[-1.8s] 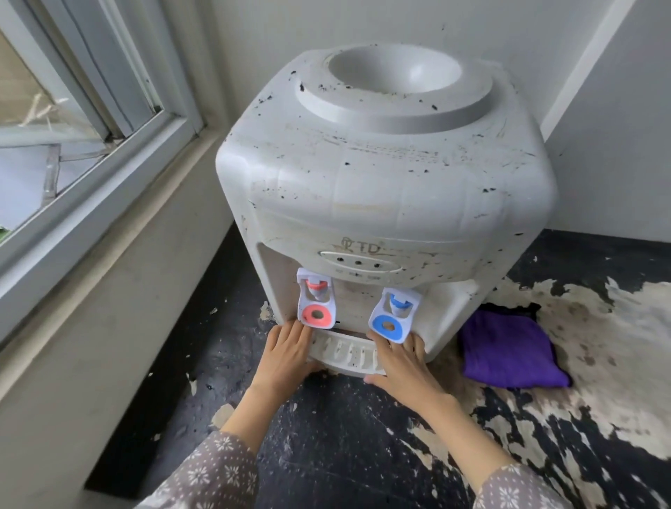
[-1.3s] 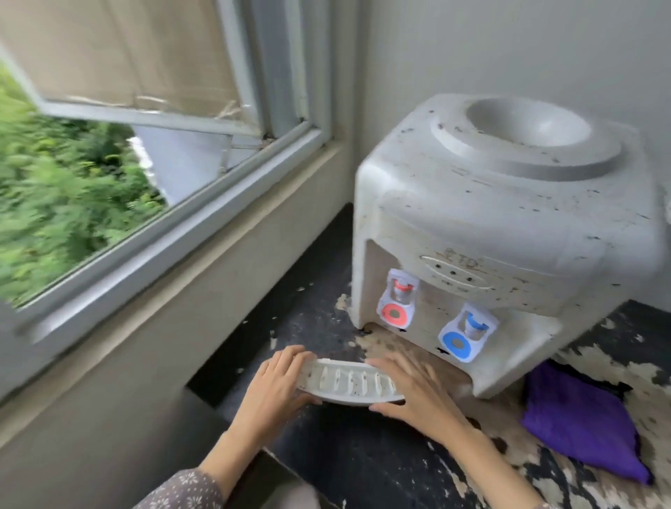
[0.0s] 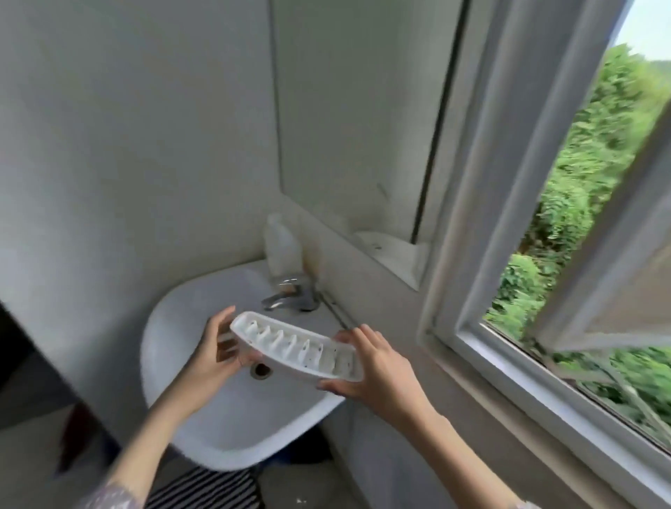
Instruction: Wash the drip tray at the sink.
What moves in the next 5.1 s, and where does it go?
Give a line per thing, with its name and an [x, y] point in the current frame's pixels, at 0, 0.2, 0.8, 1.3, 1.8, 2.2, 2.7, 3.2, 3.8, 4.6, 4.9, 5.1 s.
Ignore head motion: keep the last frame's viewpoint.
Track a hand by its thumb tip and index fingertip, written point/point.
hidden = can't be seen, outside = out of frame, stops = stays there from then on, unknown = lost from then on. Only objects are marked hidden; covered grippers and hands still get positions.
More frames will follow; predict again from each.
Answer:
white slotted drip tray: [297, 348] [262, 346] [249, 334] [268, 340] [269, 353] [269, 363] [256, 378] [263, 356] [265, 333] [259, 320] [258, 319] [245, 312]
chrome faucet lever: [292, 281] [292, 281] [277, 283] [277, 286] [292, 276] stops
left hand: [260, 356]/[246, 312] [227, 339]/[223, 330] [241, 332]/[231, 323] [259, 332]/[257, 321] [261, 343]/[262, 332] [261, 351]/[266, 339] [248, 363]/[254, 352] [256, 345]/[252, 331] [258, 326]/[249, 316] [253, 316]/[244, 304] [250, 316]/[241, 304] [239, 313]/[227, 304]
right hand: [313, 383]/[329, 335] [276, 372]/[293, 330] [273, 295]/[271, 281] [275, 290]/[275, 284] [283, 303]/[280, 300] [273, 337]/[274, 323] [264, 353]/[268, 336] [259, 325]/[265, 322] [261, 317]/[260, 333] [265, 321]/[260, 328] [268, 324]/[263, 326] [261, 329]/[258, 331]

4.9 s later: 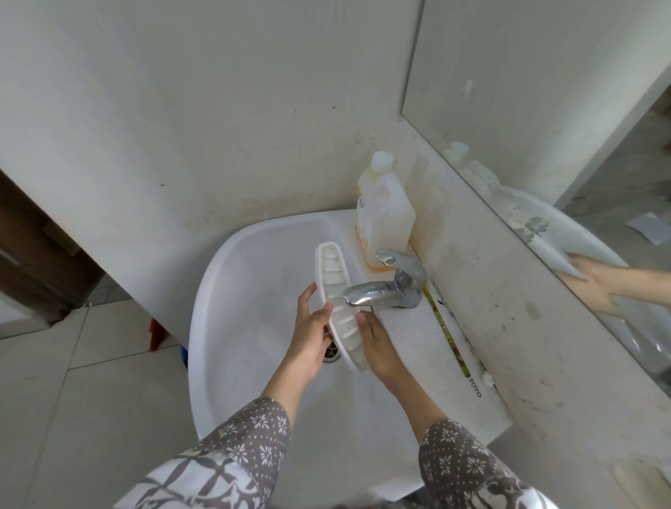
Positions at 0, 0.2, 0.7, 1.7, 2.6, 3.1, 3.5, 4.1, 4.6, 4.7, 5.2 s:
white slotted drip tray: [340, 309] [325, 296] [314, 300] [337, 368] [339, 349] [344, 352] [336, 360] [333, 354] [333, 343] [334, 336] [339, 356]
left hand: [330, 304]/[321, 283] [316, 298]/[303, 278] [301, 300]/[289, 283] [330, 348]/[332, 339] [341, 322]/[348, 322] [334, 328]/[342, 329] [335, 349]/[337, 331] [327, 340]/[333, 325] [329, 339]/[325, 316] [335, 342]/[324, 316] [347, 361]/[345, 341]
right hand: [352, 317]/[344, 314] [341, 325]/[337, 321] [336, 335]/[330, 320] [347, 334]/[329, 347] [348, 338]/[344, 316] [342, 348]/[351, 313] [343, 346]/[358, 309] [347, 334]/[341, 323] [346, 337]/[343, 331] [346, 334]/[347, 325] [344, 338]/[346, 339]

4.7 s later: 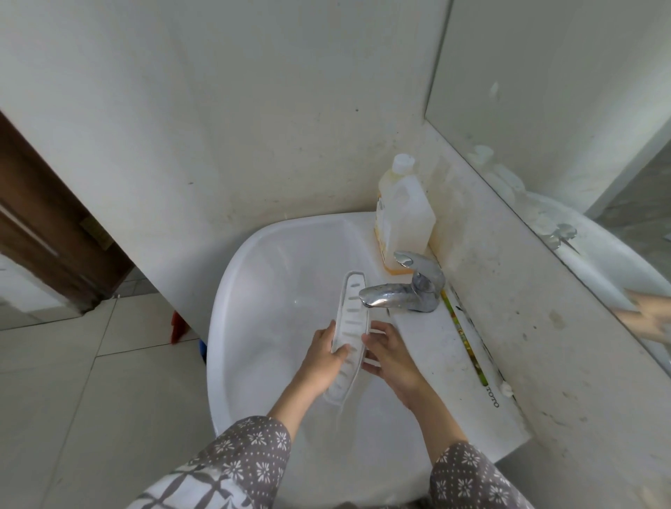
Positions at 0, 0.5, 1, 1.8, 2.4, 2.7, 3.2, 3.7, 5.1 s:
white slotted drip tray: [349, 337] [354, 357] [350, 369] [356, 336] [358, 334] [354, 344] [364, 375] [346, 376] [330, 396]
chrome faucet lever: [419, 264] [419, 264] [419, 264] [419, 264] [419, 264] [419, 264] [419, 264] [415, 268] [405, 272]
left hand: [350, 343]/[340, 317] [362, 363]/[360, 343] [341, 376]/[354, 364] [365, 332]/[353, 324] [353, 340]/[350, 330] [354, 359]/[346, 349] [358, 369]/[359, 366] [342, 378]/[339, 373] [309, 430]/[317, 404]
right hand: [362, 335]/[363, 327] [359, 339]/[362, 340] [362, 337]/[357, 333] [357, 335]/[352, 328] [358, 352]/[355, 321] [361, 348]/[347, 336] [422, 304]/[422, 277] [393, 248]/[395, 264] [358, 419]/[348, 372]

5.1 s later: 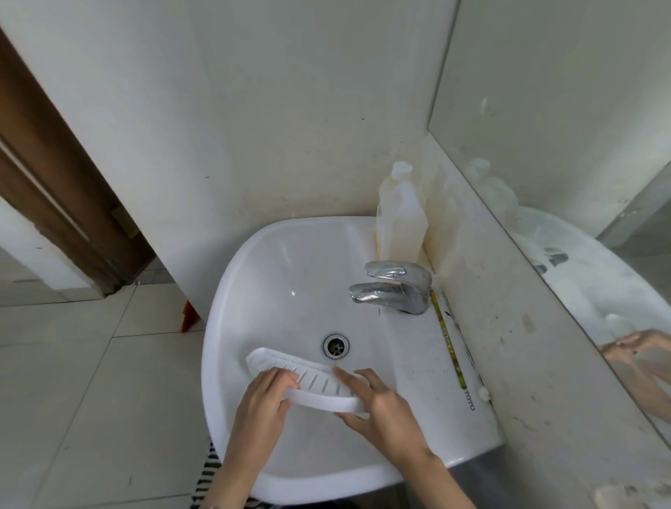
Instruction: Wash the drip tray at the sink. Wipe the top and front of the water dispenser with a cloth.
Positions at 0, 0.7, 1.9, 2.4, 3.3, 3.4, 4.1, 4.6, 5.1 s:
white slotted drip tray: [311, 382] [323, 363] outside hidden hidden hidden hidden hidden hidden
left hand: [290, 414]/[297, 388] [287, 400]/[294, 358] outside unknown
right hand: [335, 406]/[330, 361] [338, 426]/[342, 375] outside unknown

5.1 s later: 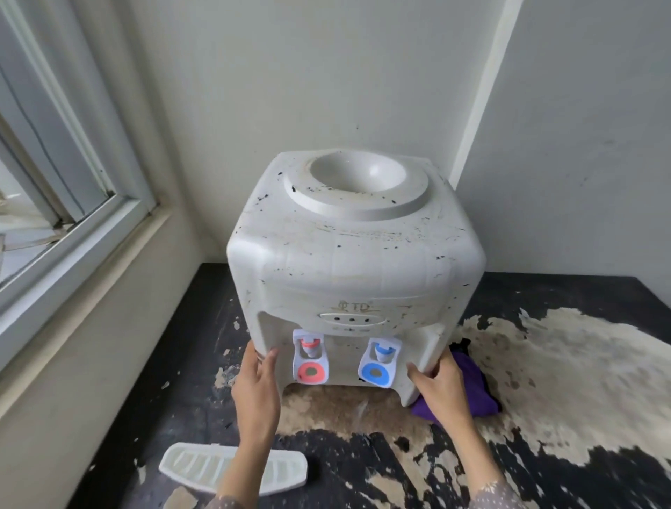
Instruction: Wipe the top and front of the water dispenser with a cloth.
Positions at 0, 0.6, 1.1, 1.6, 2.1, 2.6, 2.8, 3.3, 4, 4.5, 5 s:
purple cloth: [470, 386] [458, 384] [466, 382] [513, 236] [437, 160] [433, 185] [434, 187] [469, 233] [469, 233] [451, 278] [446, 261]
left hand: [272, 347]/[271, 333] [277, 351]/[265, 353] [281, 360]/[264, 348] [211, 210]/[218, 187] [362, 184]/[365, 186] [365, 184]/[371, 190] [364, 184]/[369, 189] [374, 187]/[368, 189] [359, 188]/[366, 194] [361, 191]/[365, 196] [362, 193]/[368, 201]
right hand: [406, 370]/[419, 345] [428, 431]/[430, 404] [483, 334]/[476, 343] [544, 167]/[535, 187] [418, 108]/[415, 125] [403, 151]/[388, 147] [412, 155]/[397, 151] [457, 219]/[439, 191] [443, 191]/[440, 171] [443, 268]/[440, 239] [442, 257]/[447, 238]

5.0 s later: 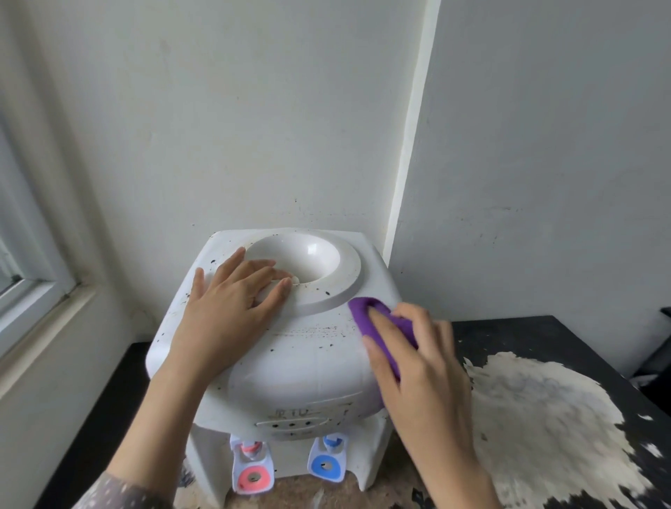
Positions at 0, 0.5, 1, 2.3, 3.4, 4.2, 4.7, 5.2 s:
purple cloth: [380, 334] [377, 323] [384, 333] [343, 353] [320, 382] [216, 419] [216, 386] [245, 367]
left hand: [288, 284]/[299, 283] [289, 276]/[293, 278] [283, 278]/[290, 278] [281, 273]/[283, 269] [168, 325]/[172, 303] [140, 354]/[161, 331] [184, 438]/[208, 364] [260, 371]/[273, 326]
right hand: [370, 338]/[375, 315] [355, 323]/[367, 303] [370, 322]/[376, 301] [323, 337]/[327, 320] [263, 360]/[247, 347] [237, 446]/[197, 396] [217, 451]/[216, 338] [350, 295]/[319, 281]

